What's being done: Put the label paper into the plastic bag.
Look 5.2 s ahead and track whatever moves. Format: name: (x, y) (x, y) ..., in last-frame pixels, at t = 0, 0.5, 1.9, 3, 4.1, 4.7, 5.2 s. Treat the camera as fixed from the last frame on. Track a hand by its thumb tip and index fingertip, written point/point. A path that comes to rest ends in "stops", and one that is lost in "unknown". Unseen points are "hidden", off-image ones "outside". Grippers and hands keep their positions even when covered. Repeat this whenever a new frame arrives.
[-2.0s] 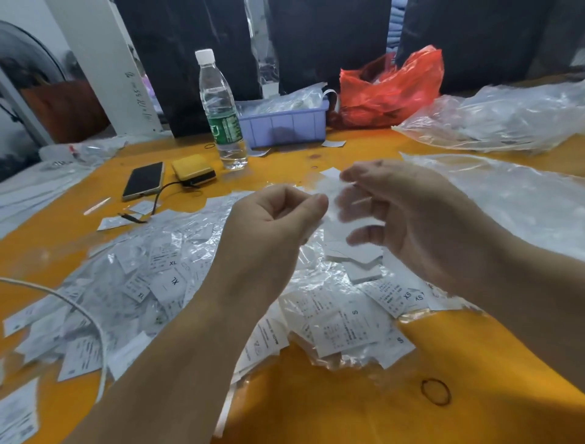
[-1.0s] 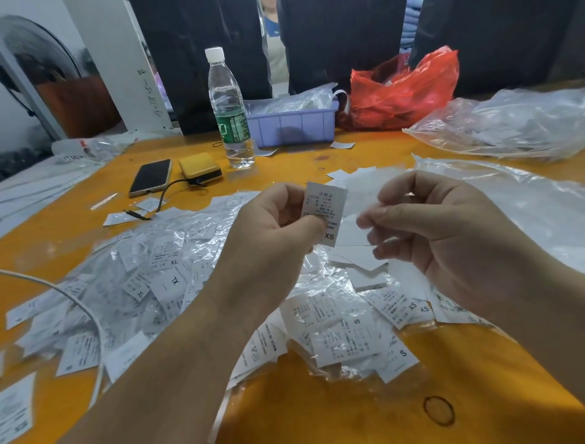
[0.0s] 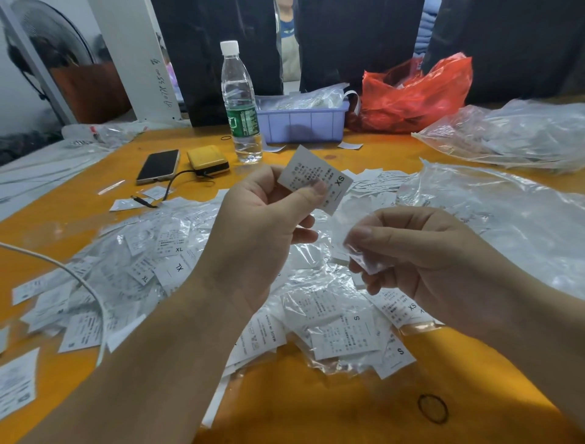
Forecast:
white XS label paper: (315, 179) (323, 185) (326, 207) (324, 204) (358, 218) (373, 251) (362, 242)
small clear plastic bag: (364, 243) (376, 243) (381, 249) (380, 250) (378, 243) (371, 246) (362, 241)
left hand: (324, 185)/(322, 183) (337, 195)/(336, 190) (331, 223)/(339, 217) (330, 216)/(341, 201) (337, 191)/(350, 195) (350, 208)/(355, 222) (350, 211)/(350, 220)
right hand: (354, 240)/(349, 254) (357, 235)/(356, 239) (360, 243)/(363, 258) (356, 243)/(368, 260) (358, 233)/(357, 246) (349, 236)/(351, 246) (346, 247)/(354, 254)

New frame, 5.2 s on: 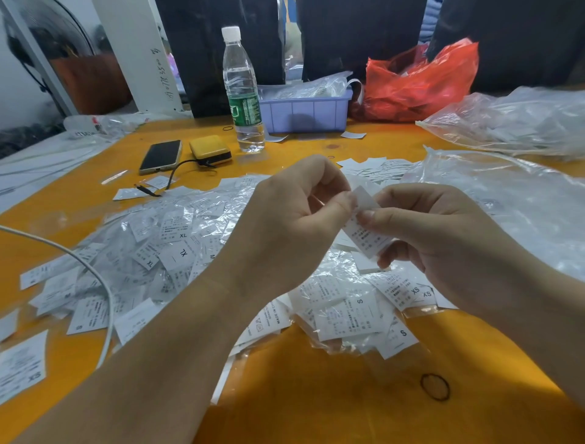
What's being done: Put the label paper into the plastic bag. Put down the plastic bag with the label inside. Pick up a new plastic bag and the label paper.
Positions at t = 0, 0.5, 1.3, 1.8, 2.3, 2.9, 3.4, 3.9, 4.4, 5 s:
white XL label paper: hidden hidden hidden (379, 264) (376, 241) (372, 235) (349, 242) (373, 242) (371, 240) (331, 239)
small clear plastic bag: hidden hidden hidden hidden hidden (410, 194) (377, 215) (394, 191) (380, 197) (347, 177)
left hand: (354, 193)/(354, 203) (353, 191)/(351, 207) (337, 214)/(335, 195) (379, 244)/(374, 245) (367, 235)/(373, 237) (366, 223)/(373, 228) (333, 205)/(354, 211) (386, 183)/(382, 214) (381, 211)/(382, 214) (337, 167)/(340, 207)
right hand: (350, 229)/(358, 236) (348, 226)/(352, 235) (462, 217)/(425, 210) unknown

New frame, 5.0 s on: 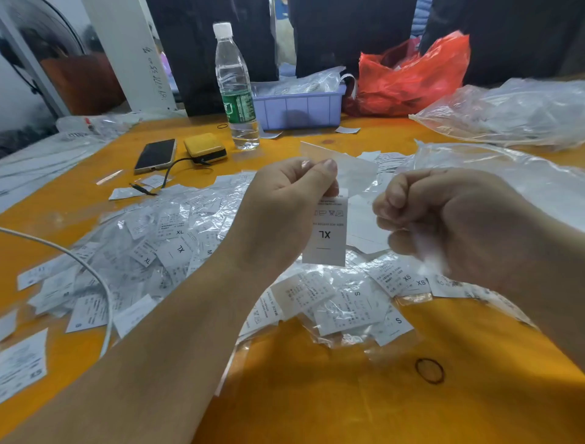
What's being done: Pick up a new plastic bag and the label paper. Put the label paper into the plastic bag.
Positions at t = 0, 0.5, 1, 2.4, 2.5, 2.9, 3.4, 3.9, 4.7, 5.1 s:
white XL label paper: (326, 231) (326, 255) (348, 246) (314, 171) (312, 170) (319, 174) (331, 171) (347, 181) (383, 222) (371, 217)
small clear plastic bag: (340, 168) (351, 181) (360, 202) (379, 211) (379, 210) (374, 216) (370, 218) (371, 215) (382, 219) (370, 216)
small clear plastic bag: (428, 247) hidden hidden (442, 271) (441, 269) (437, 274) (437, 279) (434, 282) (438, 276) (436, 276)
left hand: (331, 159)/(334, 198) (364, 175)/(341, 224) (367, 191)/(355, 214) (317, 177)/(305, 131) (315, 177)/(303, 129) (321, 186)/(310, 136) (337, 184)/(319, 129) (357, 196)/(347, 168) (365, 188)/(369, 186) (348, 189)/(348, 180)
right hand: (402, 223)/(406, 212) (356, 200)/(362, 209) (361, 220)/(350, 220) (367, 213)/(375, 221) (369, 212)/(375, 219) (353, 237)/(362, 230) (355, 221)/(365, 234) (355, 214)/(361, 234) (359, 202)/(360, 214) (361, 200)/(362, 218)

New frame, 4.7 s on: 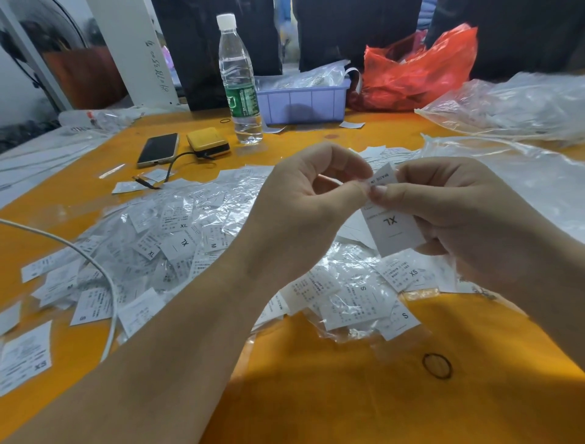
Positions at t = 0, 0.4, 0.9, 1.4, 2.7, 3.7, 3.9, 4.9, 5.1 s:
white XL label paper: (391, 215) (379, 210) hidden hidden hidden hidden hidden hidden hidden
small clear plastic bag: (389, 212) (377, 209) hidden hidden hidden hidden hidden hidden hidden
white S label paper: hidden hidden hidden (355, 244) (328, 186) (331, 205) (332, 208) (318, 161) (321, 162)
small clear plastic bag: (447, 270) (446, 270) (447, 269) hidden (436, 252) (378, 225) (356, 192) (345, 195) (357, 194)
left hand: (373, 180)/(377, 178) (355, 182)/(355, 172) (259, 194)/(275, 179) (348, 239)/(350, 239) (338, 178)/(352, 178) (382, 213)/(373, 222) (354, 181)/(355, 192) (336, 173)/(339, 180) (337, 177)/(339, 181)
right hand: (366, 194)/(366, 207) (369, 193)/(370, 211) (377, 182)/(370, 205) (360, 242)/(363, 231) (413, 132)/(361, 179) (398, 149)/(351, 173) (363, 184)/(345, 195) (340, 210)/(334, 197) (357, 211)/(355, 212)

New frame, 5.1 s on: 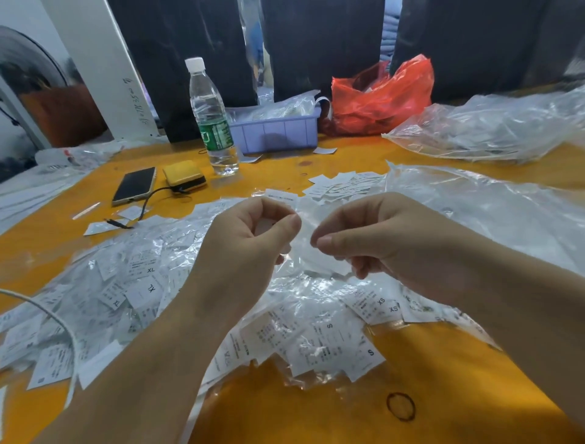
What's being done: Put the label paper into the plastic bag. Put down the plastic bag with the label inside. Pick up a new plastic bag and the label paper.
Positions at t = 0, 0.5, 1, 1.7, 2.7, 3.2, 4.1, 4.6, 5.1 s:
white S label paper: (280, 203) (268, 204) (276, 201) (288, 233) (277, 237) (287, 246) (286, 250) (285, 252) (269, 211)
small clear plastic bag: (315, 233) (323, 245) (322, 249) (328, 236) (308, 313) (335, 227) (322, 222) (326, 223) (328, 254)
left hand: (297, 216)/(298, 221) (295, 215)/(296, 203) (306, 232)/(302, 193) (317, 232)/(324, 222) (295, 239)/(305, 232) (334, 241)/(328, 246) (307, 219)/(306, 235) (304, 233)/(307, 243) (282, 216)/(293, 202)
right hand: (316, 250)/(313, 252) (298, 247)/(331, 268) (319, 253)/(320, 243) (321, 226)/(320, 238) (301, 299)/(306, 300) (324, 228)/(343, 217) (306, 244)/(305, 225) (321, 233)/(334, 222) (307, 255)/(307, 256)

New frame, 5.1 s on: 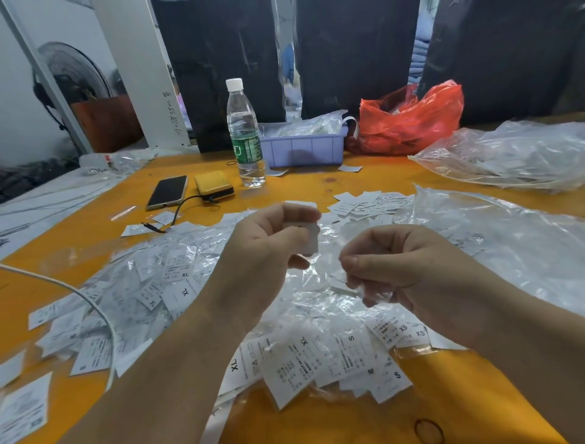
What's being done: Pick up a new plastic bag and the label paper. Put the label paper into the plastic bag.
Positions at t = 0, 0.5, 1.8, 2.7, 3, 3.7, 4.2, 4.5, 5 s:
small clear plastic bag: (360, 273) (354, 277) (349, 285) (357, 249) (357, 241) (349, 256) (356, 268) (356, 265) (357, 277)
left hand: (316, 233)/(327, 220) (331, 233)/(291, 178) (339, 243)/(328, 220) (334, 238)/(322, 220) (325, 231)/(312, 212) (331, 231)/(315, 213) (328, 229)/(313, 214) (330, 232)/(313, 211) (339, 245)/(325, 219)
right hand: (339, 273)/(339, 273) (336, 278)/(338, 279) (330, 282)/(332, 287) (342, 245)/(344, 256) (350, 243)/(352, 231) (340, 264)/(337, 245) (336, 270)/(336, 249) (348, 274)/(334, 243) (337, 270)/(331, 273)

